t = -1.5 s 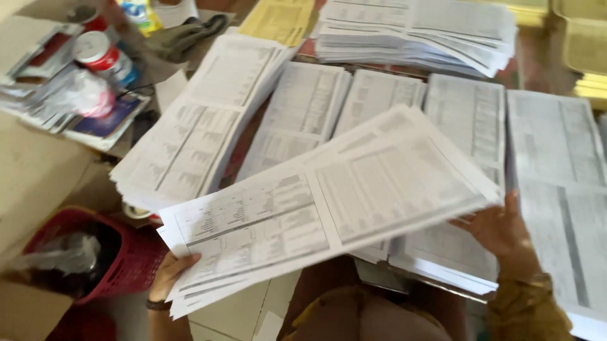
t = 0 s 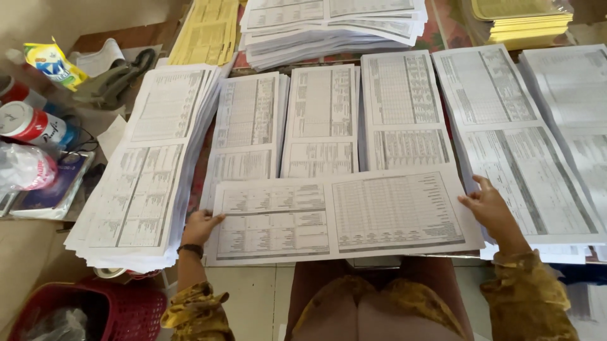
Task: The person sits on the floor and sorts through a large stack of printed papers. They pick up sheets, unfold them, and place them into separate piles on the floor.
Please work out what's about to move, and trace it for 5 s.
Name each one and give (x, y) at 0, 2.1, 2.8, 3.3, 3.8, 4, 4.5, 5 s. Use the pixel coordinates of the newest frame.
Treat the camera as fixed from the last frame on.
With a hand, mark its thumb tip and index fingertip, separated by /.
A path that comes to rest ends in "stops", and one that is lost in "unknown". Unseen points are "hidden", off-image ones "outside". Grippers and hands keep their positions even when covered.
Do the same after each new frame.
set of printed white sheets: (337, 216) (139, 137) (154, 142) stops
set of printed white sheets: (580, 128) (580, 128) (580, 128) (580, 128) (598, 125) (540, 142) (518, 103) (421, 143)
left hand: (225, 214)/(217, 214) (90, 241)/(83, 232) (104, 259)/(91, 250) (364, 189)/(373, 175) (497, 249)/(504, 236) (511, 233)/(505, 230) (397, 246)/(398, 211) (374, 224)/(364, 196)
right hand: (459, 196)/(473, 176) (421, 199)/(419, 199) (482, 200)/(483, 190) outside (605, 206)/(593, 193) (521, 237)/(519, 223) (548, 188)/(524, 171) (459, 195)/(450, 183)

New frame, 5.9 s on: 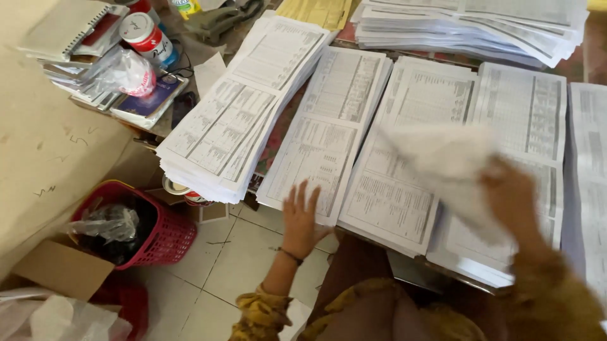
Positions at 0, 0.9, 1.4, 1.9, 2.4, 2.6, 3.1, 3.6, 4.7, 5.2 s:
set of printed white sheets: (446, 161) (338, 141) (327, 144) (320, 147) (330, 176) (381, 221) (456, 181) (440, 217) (413, 215) (433, 187)
left hand: (333, 230)/(321, 191) (289, 234)/(294, 233) (281, 238)/(241, 232) (289, 223)/(284, 208) (229, 246)/(234, 230) (246, 232)/(256, 224) (293, 154)/(294, 142) (308, 162)/(309, 153) (296, 174)/(289, 160) (308, 171)/(311, 164)
right hand: (485, 179)/(480, 175) (316, 201)/(295, 190) (301, 220)/(282, 212) (296, 233)/(280, 206) (501, 189)/(464, 189) (571, 211)/(543, 218) outside outside (567, 256)/(575, 238) unknown

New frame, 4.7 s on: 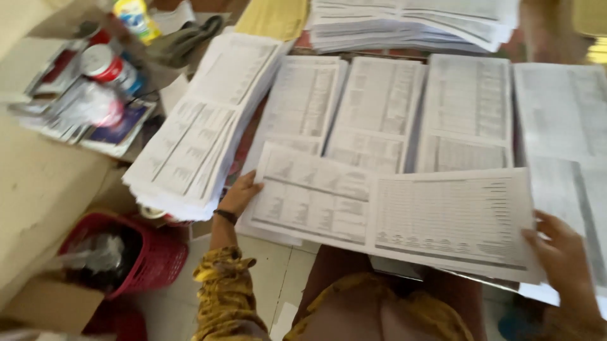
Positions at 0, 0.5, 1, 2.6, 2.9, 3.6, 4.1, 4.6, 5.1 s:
set of printed white sheets: (375, 210) (393, 180) (340, 164) (207, 106) stops
set of printed white sheets: outside outside outside outside outside outside outside (492, 165) (373, 154)
left hand: (262, 184)/(255, 171) (268, 181)/(271, 173) (212, 201)/(220, 188) (225, 176)/(197, 168) (431, 202)/(434, 182) (562, 278)/(569, 276) (418, 258)/(431, 242) (385, 232)/(376, 196) (344, 228)/(345, 224)

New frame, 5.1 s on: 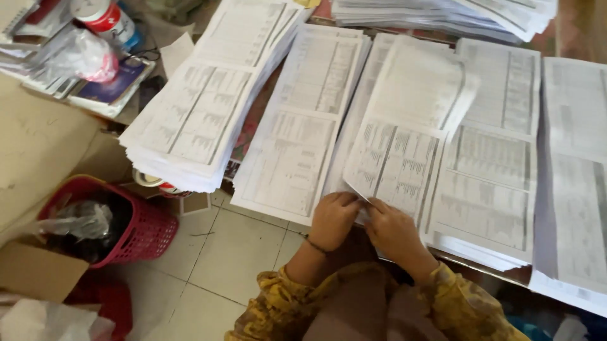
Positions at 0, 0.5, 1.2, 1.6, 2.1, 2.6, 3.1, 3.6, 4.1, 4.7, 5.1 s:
set of printed white sheets: (406, 131) (423, 133) (424, 133) (422, 131) (436, 122) (454, 43) (371, 136) (363, 161) (365, 151) (334, 162) (382, 191)
left hand: (359, 208)/(362, 205) (272, 210)/(283, 199) (287, 211)/(288, 195) (285, 210)/(287, 194) (260, 158)/(257, 151) (335, 217)/(347, 207) (300, 235)/(293, 228) (317, 238)/(322, 222) (323, 234)/(319, 215) (208, 231)/(216, 217) (239, 182)/(250, 172)
right hand: (369, 222)/(366, 205) (469, 150)/(463, 161) (468, 157)/(473, 173) (466, 157)/(462, 159) (495, 149)/(512, 139) (408, 18)/outside (364, 216)/(328, 195) (370, 220)/(360, 201) (331, 265)/(321, 240) (507, 181)/(458, 186) (552, 210)/(547, 220)

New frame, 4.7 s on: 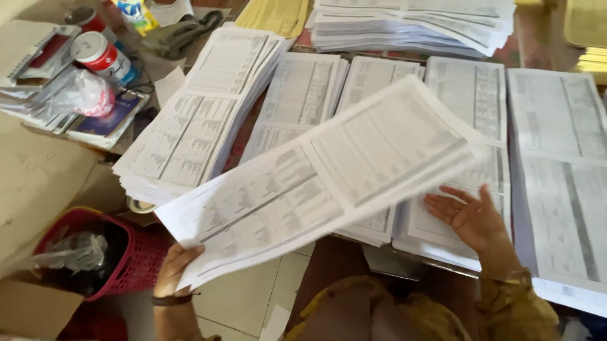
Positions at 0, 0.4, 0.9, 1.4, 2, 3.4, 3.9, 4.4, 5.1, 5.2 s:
set of printed white sheets: (322, 175) (366, 200) (388, 182) (364, 208) (363, 209) (376, 205) (379, 204) (347, 153) (210, 97) (209, 96)
left hand: (202, 249)/(211, 235) (231, 198)/(241, 189) (257, 176)/(262, 177) (259, 181)/(259, 176) (268, 180)/(269, 178) (264, 191)/(261, 184) (264, 186)/(258, 174) (218, 191)/(224, 175) (149, 174)/(141, 161) (151, 174)/(151, 183)
right hand: (486, 182)/(441, 190) (531, 206)/(528, 216) (523, 223)/(543, 218) (492, 222)/(496, 213) (491, 209)/(497, 209) unknown

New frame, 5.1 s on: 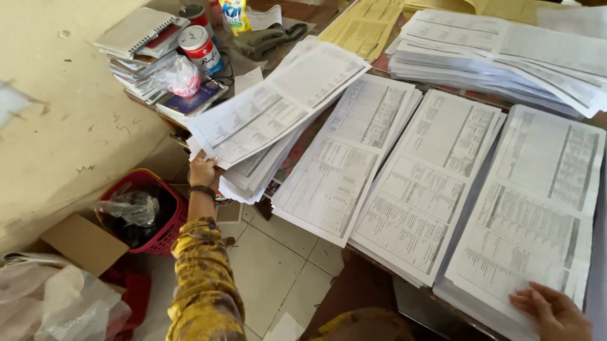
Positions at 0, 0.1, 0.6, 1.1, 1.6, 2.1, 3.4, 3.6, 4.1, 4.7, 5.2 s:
set of printed white sheets: outside outside outside outside outside outside (561, 182) (493, 188) (503, 195) (499, 124) (402, 161)
left hand: (217, 157)/(214, 144) (218, 157)/(216, 165) (217, 155)/(214, 146) (305, 174)/(309, 151) outside outside (367, 253)/(379, 251) (382, 246)/(385, 246) (315, 233)/(318, 221) (349, 237)/(364, 230) (316, 258)/(300, 242)
right hand: (531, 291)/(525, 289) (533, 290)/(528, 289) (528, 287)/(524, 281) outside outside outside (509, 256)/(489, 237) (403, 263)/(406, 246) (563, 214)/(574, 210) (427, 160)/(420, 144) (358, 238)/(341, 230)

